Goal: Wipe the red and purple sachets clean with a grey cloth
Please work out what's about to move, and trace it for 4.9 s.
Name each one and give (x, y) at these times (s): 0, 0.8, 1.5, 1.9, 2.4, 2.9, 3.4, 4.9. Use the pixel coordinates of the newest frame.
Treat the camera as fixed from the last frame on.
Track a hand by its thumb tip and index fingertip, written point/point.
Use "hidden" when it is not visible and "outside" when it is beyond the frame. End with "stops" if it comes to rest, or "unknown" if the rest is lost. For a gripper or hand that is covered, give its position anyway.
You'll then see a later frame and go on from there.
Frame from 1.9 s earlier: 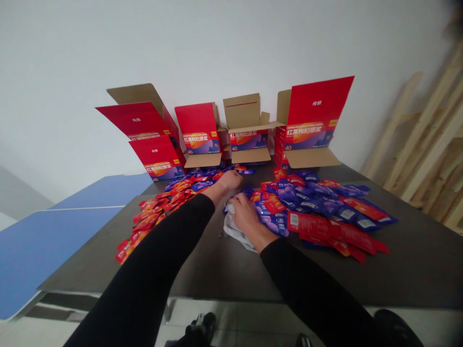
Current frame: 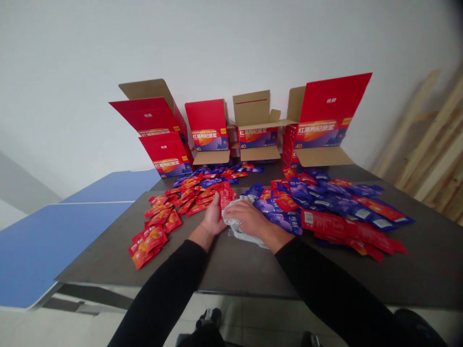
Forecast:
grey cloth: (239, 227) (252, 223) (248, 225) (244, 231) (252, 222) (254, 219) (247, 232) (246, 230)
red sachet: (226, 198) (238, 208) (231, 206) (234, 200) (236, 216) (231, 206) (232, 203) (227, 202)
left hand: (220, 191)/(235, 195) (236, 197)/(252, 203) (229, 193)/(242, 198) (232, 194)/(242, 204) (244, 200)/(255, 207) (231, 195)/(240, 198) (230, 193)/(242, 192) (226, 192)/(233, 189)
right hand: (236, 220)/(223, 219) (250, 205)/(240, 196) (246, 209)/(236, 200) (238, 219)/(226, 217) (250, 200)/(246, 193) (252, 199)/(249, 192) (243, 218)/(230, 215) (243, 216)/(231, 213)

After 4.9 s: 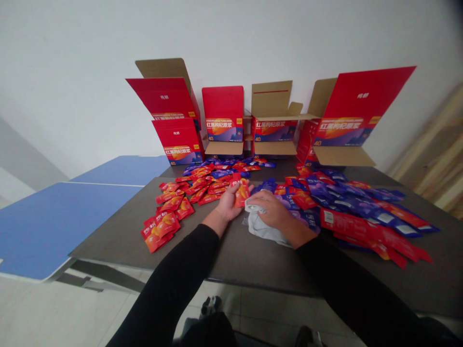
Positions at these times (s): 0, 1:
grey cloth: (260, 224) (271, 212)
red sachet: (242, 194) (249, 201)
left hand: (241, 183)/(247, 181) (248, 188)/(258, 193)
right hand: (257, 209)/(246, 206) (273, 190)/(271, 183)

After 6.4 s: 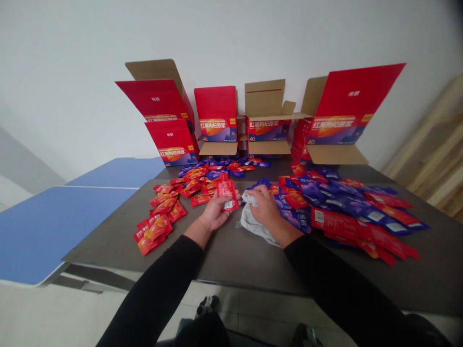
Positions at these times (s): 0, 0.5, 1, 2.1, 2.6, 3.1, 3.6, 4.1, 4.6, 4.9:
grey cloth: (252, 220) (248, 226) (254, 219) (260, 214) (242, 227) (255, 216) (258, 214) (248, 223) (248, 224) (252, 219)
red sachet: (227, 194) (234, 196) (241, 202) (236, 199) (236, 195) (240, 208) (237, 198) (231, 200) (232, 201) (237, 207)
left hand: (231, 196)/(233, 187) (228, 186)/(245, 190) (239, 193)/(253, 201) (229, 189)/(244, 192) (234, 190)/(245, 200) (243, 196)/(249, 207) (238, 195)/(239, 192) (227, 187)/(238, 192) (229, 187)/(243, 194) (237, 192)/(253, 200)
right hand: (252, 204)/(242, 194) (246, 215)/(231, 210) (253, 204)/(242, 194) (260, 194)/(255, 185) (241, 218)/(227, 216) (255, 198)/(250, 190) (261, 193)/(259, 187) (246, 210)/(236, 204) (242, 208)/(232, 207) (250, 201)/(241, 195)

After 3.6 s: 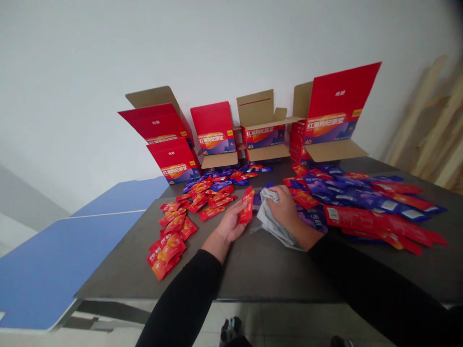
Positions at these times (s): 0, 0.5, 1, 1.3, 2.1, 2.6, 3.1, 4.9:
grey cloth: (271, 219) (262, 230) (262, 231) (265, 225) (262, 233) (258, 238) (264, 225) (254, 215)
left hand: (247, 203)/(248, 200) (235, 196)/(246, 200) (237, 196)/(252, 201) (246, 200)/(263, 206) (240, 198)/(252, 205) (242, 200)/(253, 211) unknown
right hand: (270, 198)/(267, 192) (258, 217)/(247, 212) (253, 216)/(243, 216) (260, 207)/(250, 203) (256, 215)/(245, 213) (250, 222)/(239, 222) (259, 205)/(252, 199) (258, 204)/(253, 200)

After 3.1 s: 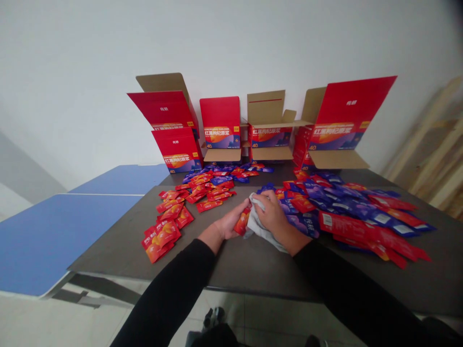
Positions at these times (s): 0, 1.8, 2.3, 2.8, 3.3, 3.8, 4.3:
grey cloth: (259, 223) (250, 212) (255, 218) (259, 225) (260, 225) (259, 224) (256, 234)
red sachet: (219, 196) (219, 196) (219, 196) (219, 196) (227, 187) (236, 201) (241, 197)

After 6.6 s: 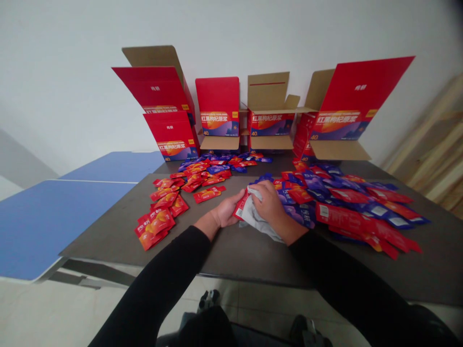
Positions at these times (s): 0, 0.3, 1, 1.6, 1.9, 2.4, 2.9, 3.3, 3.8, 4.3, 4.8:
grey cloth: (255, 215) (258, 213) (250, 220) (254, 214) (261, 210) (252, 217) (251, 222) (256, 214) (262, 209) (247, 226) (252, 216)
red sachet: (242, 205) (243, 203) (234, 193) (242, 205) (242, 200) (233, 190) (240, 190) (244, 197) (244, 198) (238, 192) (242, 203)
left hand: (245, 192)/(259, 197) (246, 191)/(257, 198) (234, 185)/(240, 188) (252, 191)/(255, 198) (246, 191)/(249, 196) (232, 183)/(236, 178) (239, 183)/(243, 181) (246, 189)/(252, 186) (243, 188)/(250, 186) (235, 181)/(250, 189) (243, 183)/(256, 184)
right hand: (254, 193)/(247, 188) (257, 190)/(254, 185) (246, 203)/(240, 197) (253, 192)/(249, 187) (260, 184)/(260, 182) (250, 197)/(247, 191) (246, 203)/(236, 204) (255, 193)/(247, 189) (261, 185)/(259, 181) (240, 211)/(230, 213) (250, 196)/(241, 192)

